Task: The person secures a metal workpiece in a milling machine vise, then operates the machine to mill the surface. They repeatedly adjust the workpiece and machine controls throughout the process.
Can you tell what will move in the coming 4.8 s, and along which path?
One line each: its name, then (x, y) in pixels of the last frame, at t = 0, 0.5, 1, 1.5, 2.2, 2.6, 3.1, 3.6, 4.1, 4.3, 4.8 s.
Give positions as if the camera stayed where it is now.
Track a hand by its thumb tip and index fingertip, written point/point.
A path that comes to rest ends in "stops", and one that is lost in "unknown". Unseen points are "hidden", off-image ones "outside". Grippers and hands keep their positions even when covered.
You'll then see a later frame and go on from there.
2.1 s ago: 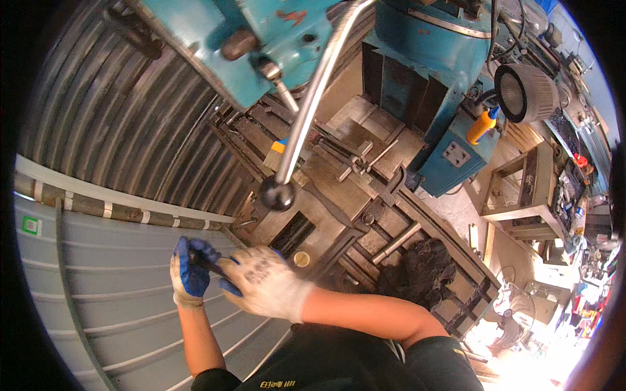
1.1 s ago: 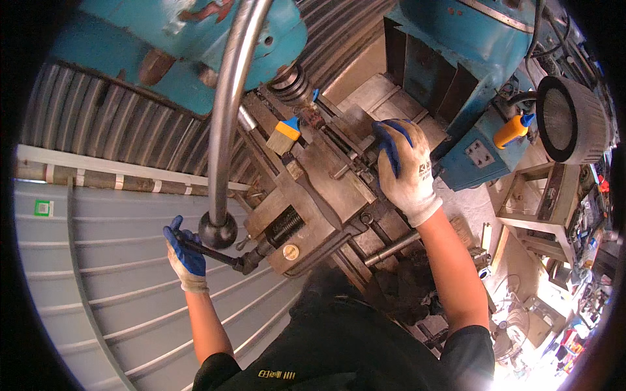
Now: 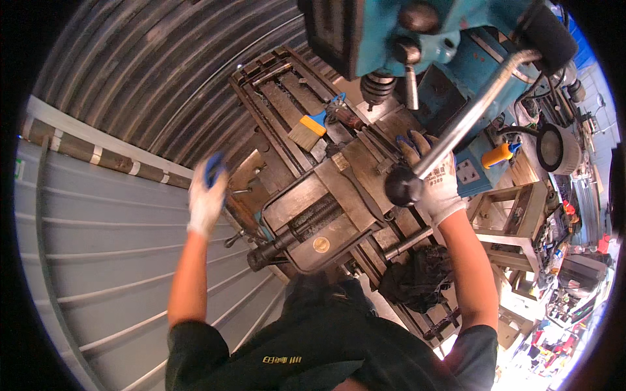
black vise crank handle: (264, 260) (264, 260) (264, 260) (264, 260) (264, 260) (264, 260) (264, 260) (264, 260) (273, 264) (263, 269) (270, 283)
slotted steel workpiece with crossbar: (383, 145) (388, 146) (393, 146) (397, 146) (405, 155) (401, 155) (395, 153) (389, 144) (383, 142) stops
reddish-brown cylindrical metal part: (345, 116) (362, 125) (367, 123) (373, 127) (366, 127) (364, 127) (362, 127) (348, 118) stops
left hand: (232, 178)/(229, 166) (356, 131)/(362, 116) (361, 130)/(366, 125) (366, 135)/(374, 123) (363, 128)/(365, 120) (363, 128)/(362, 121) (359, 132)/(366, 116) (219, 175)/(216, 161) (290, 263)/(289, 259) (275, 263)/(277, 265) (291, 285)/(295, 291)
right hand: (410, 173)/(405, 145) (418, 166)/(403, 133) (418, 168)/(409, 139) (423, 181)/(427, 149) (447, 164)/(447, 156) (441, 144)/(447, 146) (437, 154)/(442, 159) (397, 161)/(407, 130) (379, 157)/(390, 131) stops

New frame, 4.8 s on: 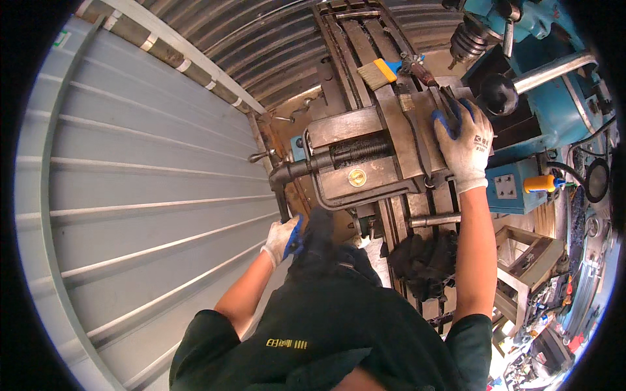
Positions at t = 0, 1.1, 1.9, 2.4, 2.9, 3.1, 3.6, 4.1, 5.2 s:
black vise crank handle: (283, 206) (285, 170) stops
slotted steel workpiece with crossbar: (448, 106) (449, 114) (450, 113) (455, 148) (477, 246) (480, 268) (478, 271) (482, 272) (445, 179)
reddish-brown cylindrical metal part: (423, 75) (423, 75) (429, 84) (412, 97) (414, 216) (424, 232) (435, 248) (439, 243) (391, 150)
left hand: (300, 220)/(302, 227) (282, 116)/(281, 107) (419, 88)/(438, 79) (398, 103)/(411, 89) (400, 239)/(413, 211) (418, 252)/(430, 228) (421, 276)/(449, 226) (424, 271)/(451, 214) (390, 174)/(405, 138)
right hand: (442, 121)/(460, 103) (439, 129)/(458, 110) (455, 155)/(463, 120) (468, 189)/(469, 147) (525, 251)/(495, 240) (507, 278)/(489, 267) (487, 292)/(495, 278) (482, 298)/(499, 275) (459, 202)/(461, 177)

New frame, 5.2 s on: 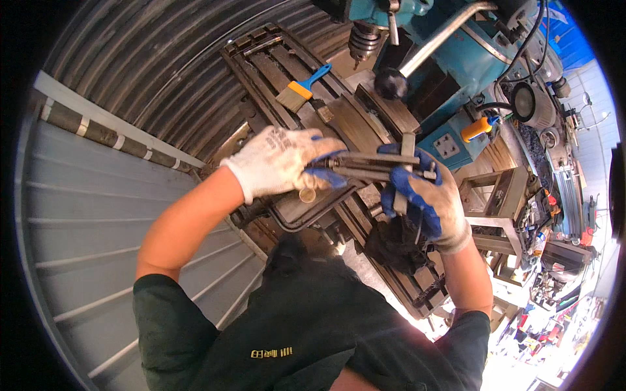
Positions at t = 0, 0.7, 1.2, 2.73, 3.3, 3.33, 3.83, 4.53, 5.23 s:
black vise crank handle: (243, 214) (243, 214) (243, 214) (243, 214) (243, 214) (243, 214) (243, 214) (243, 214) (265, 228)
slotted steel workpiece with crossbar: (381, 167) (372, 98) (379, 104) (380, 108) (379, 109) (379, 109) (382, 112) (389, 108) (398, 109)
reddish-brown cylindrical metal part: (326, 163) (344, 92) (352, 100) (359, 102) (357, 102) (357, 101) (356, 103) hidden hidden
left hand: (333, 183)/(335, 147) (338, 97)/(353, 90) (353, 110)/(361, 99) (362, 116)/(379, 100) (362, 117)/(380, 103) (362, 117)/(380, 103) (360, 118)/(380, 102) (364, 111)/(380, 93) (375, 111)/(387, 93)
right hand: (401, 181)/(395, 160) (378, 114)/(378, 92) (390, 116)/(387, 96) (378, 119)/(385, 105) (384, 127)/(391, 106) (386, 129)/(393, 107) (398, 126)/(400, 122) (372, 136)/(403, 118) (236, 240)/(237, 238)

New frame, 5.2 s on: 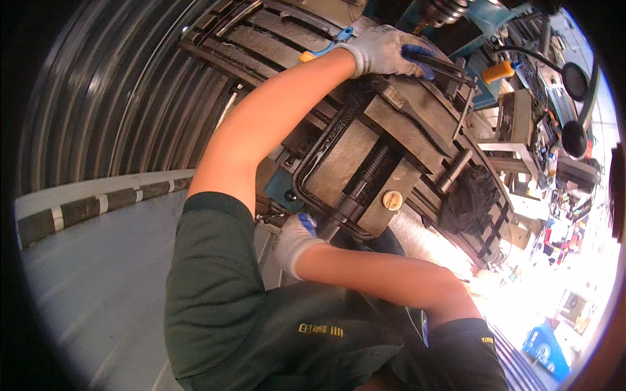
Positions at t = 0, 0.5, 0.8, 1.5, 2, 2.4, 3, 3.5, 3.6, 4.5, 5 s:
black vise crank handle: (318, 233) (322, 228) (327, 226) hidden hidden (318, 221) (319, 224) (320, 220) (319, 217) (318, 219) (311, 232)
slotted steel workpiece with crossbar: (444, 70) (446, 69) (444, 70) (449, 80) (451, 88) (445, 89) (444, 98) (426, 104) (422, 105) (443, 92) (441, 86)
left hand: (419, 74)/(426, 51) (419, 74)/(424, 53) (425, 78)/(428, 55) (435, 89)/(437, 65) (434, 93)/(441, 69) (430, 96)/(432, 72) (429, 101)/(428, 81) (416, 107)/(411, 85) (421, 104)/(413, 79) (423, 90)/(427, 70) (420, 91)/(428, 67)
right hand: (296, 261)/(294, 256) (287, 253)/(289, 246) (287, 257)/(291, 251) (305, 252)/(309, 241) (298, 249)/(292, 229) (292, 244)/(286, 227) (295, 243)/(293, 232) (289, 233)/(289, 222) (285, 235)/(291, 226) (285, 230)/(291, 222) (462, 98)/(486, 110)

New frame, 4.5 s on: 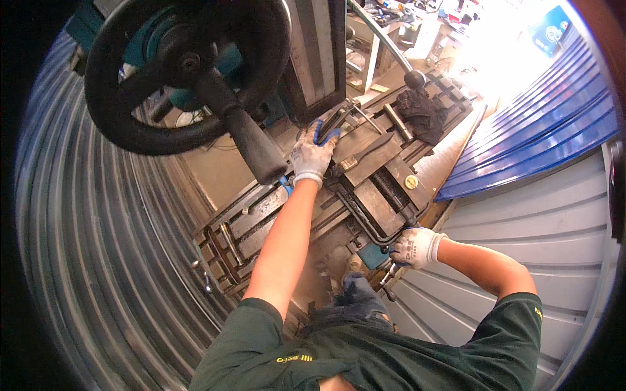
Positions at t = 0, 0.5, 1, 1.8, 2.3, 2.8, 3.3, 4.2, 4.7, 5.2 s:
left hand: (334, 134)/(317, 123) (334, 136)/(315, 122) (323, 157)/(299, 129) (312, 163)/(303, 141) (313, 164)/(304, 139) (324, 154)/(307, 126) (332, 152)/(310, 121) stops
right hand: (403, 262)/(399, 255) (349, 110)/(356, 88) (342, 115)/(343, 103) (347, 101)/(345, 96) (343, 106)/(336, 100) (351, 107)/(350, 110) (356, 105)/(354, 106) (350, 103)/(351, 108) (355, 104)/(352, 102) (351, 102)/(348, 103)

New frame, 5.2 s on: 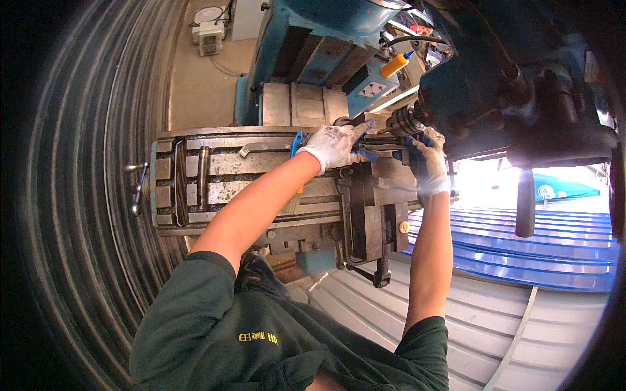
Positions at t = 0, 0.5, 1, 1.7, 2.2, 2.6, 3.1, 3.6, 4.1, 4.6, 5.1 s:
left hand: (369, 162)/(368, 122) (368, 158)/(369, 120) (368, 159)/(374, 126) (374, 161)/(374, 130) (381, 159)/(382, 122) (368, 165)/(364, 120) (376, 164)/(363, 117) (373, 160)/(363, 118) (374, 160)/(369, 124) (375, 161)/(370, 129) (374, 159)/(371, 129)
right hand: (415, 139)/(407, 135) (413, 137)/(407, 127) (413, 143)/(405, 138) (405, 146)/(402, 140) (413, 149)/(409, 139) (417, 150)/(412, 139) (418, 140)/(412, 141) (412, 145)/(410, 145) (403, 151)/(408, 138) (409, 146)/(407, 142) (412, 146)/(409, 142)

